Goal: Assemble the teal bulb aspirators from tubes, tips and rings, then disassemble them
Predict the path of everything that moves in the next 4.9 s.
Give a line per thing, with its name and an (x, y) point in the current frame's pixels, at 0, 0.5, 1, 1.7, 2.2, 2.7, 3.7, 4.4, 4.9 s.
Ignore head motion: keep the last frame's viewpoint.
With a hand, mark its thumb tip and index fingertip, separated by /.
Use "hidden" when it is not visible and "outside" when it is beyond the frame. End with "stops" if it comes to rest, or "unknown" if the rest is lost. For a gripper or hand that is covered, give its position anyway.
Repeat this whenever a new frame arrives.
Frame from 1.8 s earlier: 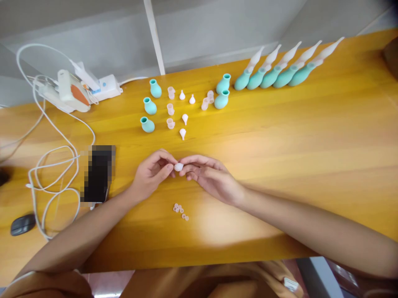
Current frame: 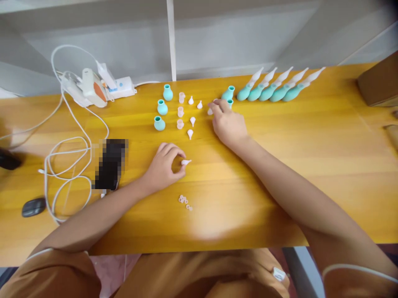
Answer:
clear plastic tube: (211, 110) (207, 141) (206, 143) (198, 160) (197, 166) (197, 169) (198, 169) (201, 167) (202, 166)
small translucent ring: hidden hidden hidden (189, 166) (191, 172) stops
left hand: (183, 166)/(185, 162) (182, 208)/(189, 204) (184, 202)/(186, 201) (188, 173)/(187, 170) (193, 178)/(188, 172) (194, 181)/(189, 174) (194, 182)/(190, 176) (192, 173)/(191, 170) (191, 173)/(190, 170)
right hand: (215, 117)/(208, 108) (206, 142)/(201, 137) (203, 147)/(199, 139) (198, 166)/(197, 157) (195, 180)/(195, 169) (194, 182)/(194, 172) (194, 182)/(193, 172) (194, 180)/(194, 169) (195, 179)/(194, 169)

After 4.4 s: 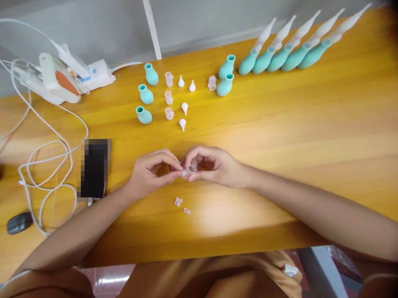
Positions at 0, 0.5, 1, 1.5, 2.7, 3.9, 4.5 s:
white pointed tip: (182, 161) (182, 161) (182, 161) (182, 161) (182, 161) (188, 155) (189, 160)
clear plastic tube: (191, 171) (191, 170) (191, 171) (191, 173) (183, 168) (175, 158) (176, 162)
small translucent ring: (185, 174) (185, 173) (185, 175) (186, 177) (175, 170) (177, 157) (178, 161)
left hand: (184, 175)/(183, 172) (183, 174)/(182, 171) (185, 175)/(182, 172) (185, 177)/(182, 174) (182, 172)/(180, 163) (180, 162)/(181, 155) (183, 165)/(181, 161)
right hand: (187, 183)/(187, 169) (187, 183)/(187, 168) (187, 184)/(187, 169) (188, 186)/(187, 173) (193, 173)/(197, 164) (189, 159)/(189, 156) (191, 164)/(189, 162)

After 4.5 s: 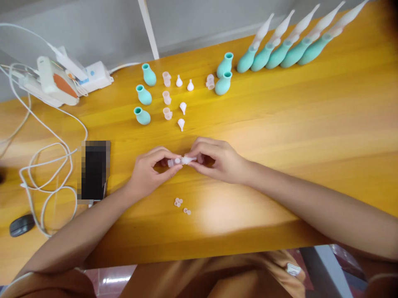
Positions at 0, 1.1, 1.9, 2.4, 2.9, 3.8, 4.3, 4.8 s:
white pointed tip: (188, 161) (189, 169) (180, 153) (192, 153) (194, 151) (199, 146) (195, 154) (197, 162)
clear plastic tube: (175, 162) (175, 170) (166, 152) (183, 153) (185, 150) (191, 141) (185, 154) (186, 163)
small translucent ring: (177, 161) (178, 171) (168, 151) hidden hidden (191, 144) (187, 158) (189, 166)
teal bulb: (142, 117) (142, 117) (142, 117) (142, 116) (151, 139) (167, 159) (165, 157) (166, 165)
left hand: (182, 166)/(180, 161) (181, 177)/(185, 167) (173, 156)/(173, 150) (139, 127)/(142, 117) (152, 143)/(156, 143) (163, 167)/(169, 168) (160, 164)/(168, 165) (168, 171)/(172, 172)
right hand: (190, 165)/(188, 162) (191, 175)/(194, 173) (196, 142)/(195, 160) (195, 148)/(207, 161) (195, 148)/(206, 161) (185, 161)/(205, 149) (188, 165)/(198, 155) (190, 175)/(200, 163)

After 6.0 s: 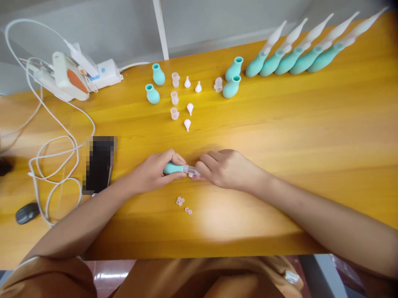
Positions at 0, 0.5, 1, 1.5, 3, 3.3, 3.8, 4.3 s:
white pointed tip: (198, 173) (197, 177) (197, 177) (199, 176) (199, 176) (199, 176) (198, 165) (223, 141)
clear plastic tube: (190, 171) (191, 174) (191, 176) (191, 174) (192, 174) (192, 176) (191, 166) (213, 146)
small translucent ring: (191, 175) (191, 179) (192, 180) (192, 179) (192, 179) (192, 180) (191, 170) (216, 151)
teal bulb: (172, 169) (175, 173) (177, 175) (177, 174) (178, 175) (181, 177) (176, 167) (196, 155)
left hand: (184, 175)/(179, 166) (183, 177)/(180, 173) (184, 178)/(182, 176) (185, 178)/(183, 176) (187, 179)/(184, 175) (187, 180)/(186, 176) (190, 182)/(187, 156) (185, 179)/(181, 147)
right hand: (193, 172)/(207, 170) (193, 177)/(205, 173) (192, 182)/(205, 174) (192, 187)/(204, 173) (192, 188)/(204, 175) (191, 188)/(203, 175) (199, 164)/(213, 171) (223, 125)/(240, 148)

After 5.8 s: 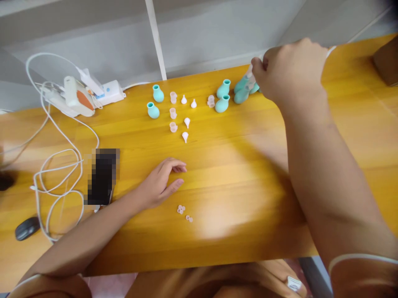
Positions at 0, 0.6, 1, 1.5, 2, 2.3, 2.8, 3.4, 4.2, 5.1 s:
white pointed tip: (185, 136) (185, 136) (190, 144) (195, 154) (189, 168) (189, 174) (188, 175) (188, 174) (187, 173) (191, 161)
small translucent ring: (190, 219) (190, 219) (188, 207) (184, 192) (181, 177) (181, 174) (184, 177) (184, 175) (182, 175) (188, 177)
left hand: (182, 180)/(185, 168) (184, 211)/(190, 198) (192, 221)/(192, 217) (188, 203)/(189, 204) (185, 182)/(183, 176) (184, 177)/(182, 173) (187, 180)/(182, 179) (186, 178)/(184, 174) (187, 178)/(182, 175) (172, 157)/(177, 145)
right hand: (257, 61)/(273, 71) (177, 135)/(188, 133) (179, 135)/(187, 132) (189, 154)/(199, 151) (187, 178)/(192, 168) (186, 184)/(192, 175) (186, 186)/(195, 176) (187, 184)/(194, 176) (187, 180)/(194, 173) (186, 161)/(195, 156)

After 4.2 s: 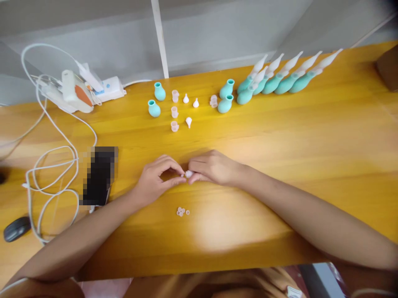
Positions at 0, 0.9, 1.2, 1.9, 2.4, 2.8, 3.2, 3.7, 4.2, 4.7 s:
white pointed tip: (188, 174) (193, 161) (194, 156) stops
small translucent ring: (183, 175) (188, 178) (188, 178) (188, 178) (189, 175) (189, 173) (190, 170) (189, 172) stops
clear plastic tube: (175, 127) (175, 127) (175, 127) (175, 147) (169, 158) (175, 164) (184, 169) (183, 170) stops
left hand: (188, 179)/(183, 175) (173, 157)/(178, 145) (170, 158)/(175, 151) (171, 157)/(168, 147) (175, 163)/(172, 159) (180, 169)/(176, 164) (187, 178)/(185, 171) (188, 179)/(183, 173) stops
right hand: (188, 182)/(195, 174) (187, 161)/(196, 156) (197, 141)/(192, 138) (170, 151)/(167, 144) (191, 180)/(188, 180) (190, 178)/(187, 178) (194, 172)/(190, 173) (191, 173)/(192, 172) (190, 173)/(193, 174) (191, 172)/(194, 176)

